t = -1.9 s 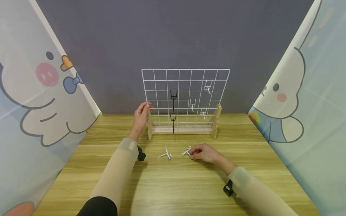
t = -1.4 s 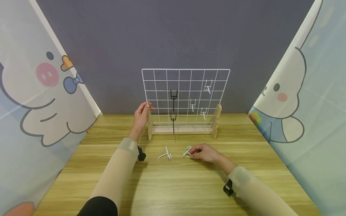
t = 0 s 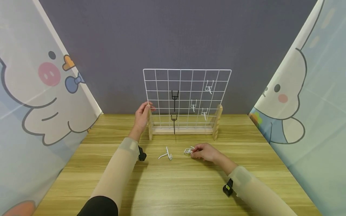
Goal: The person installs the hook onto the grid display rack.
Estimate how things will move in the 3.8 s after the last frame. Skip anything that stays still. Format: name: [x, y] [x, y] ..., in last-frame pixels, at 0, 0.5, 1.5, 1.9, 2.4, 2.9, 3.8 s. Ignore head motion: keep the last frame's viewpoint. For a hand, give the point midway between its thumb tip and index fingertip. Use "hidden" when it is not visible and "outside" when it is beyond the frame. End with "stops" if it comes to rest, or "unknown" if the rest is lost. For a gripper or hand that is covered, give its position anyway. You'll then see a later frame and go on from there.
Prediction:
white metal hook: [189, 151] [193, 146] [207, 121] [212, 110] [218, 98] [218, 94] [218, 94]
right hand: [192, 157] [193, 153] [208, 125] [213, 115] [220, 102] [220, 97] [219, 97]

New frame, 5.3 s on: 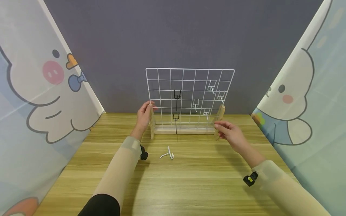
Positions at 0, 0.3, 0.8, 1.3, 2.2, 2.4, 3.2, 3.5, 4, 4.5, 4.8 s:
right hand: [216, 125] [206, 137] [188, 148] [176, 149] [166, 150] [166, 150] [177, 152] [179, 156] [180, 164] [178, 156] [175, 157]

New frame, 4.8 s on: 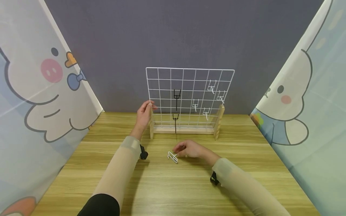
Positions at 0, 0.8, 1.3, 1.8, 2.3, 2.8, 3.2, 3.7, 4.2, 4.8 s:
white metal hook: [173, 157] [174, 157] [175, 150] [178, 144] [180, 138] [173, 128] [167, 122] [164, 113] [164, 106] [165, 102]
right hand: [175, 157] [176, 161] [177, 157] [180, 150] [181, 144] [175, 135] [166, 127] [163, 118] [162, 110] [163, 105]

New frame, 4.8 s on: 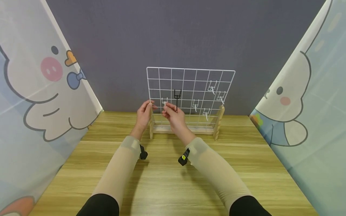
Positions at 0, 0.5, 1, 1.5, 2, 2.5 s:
right hand: [163, 105] [163, 104] [164, 105] [165, 106] [171, 111] [183, 119]

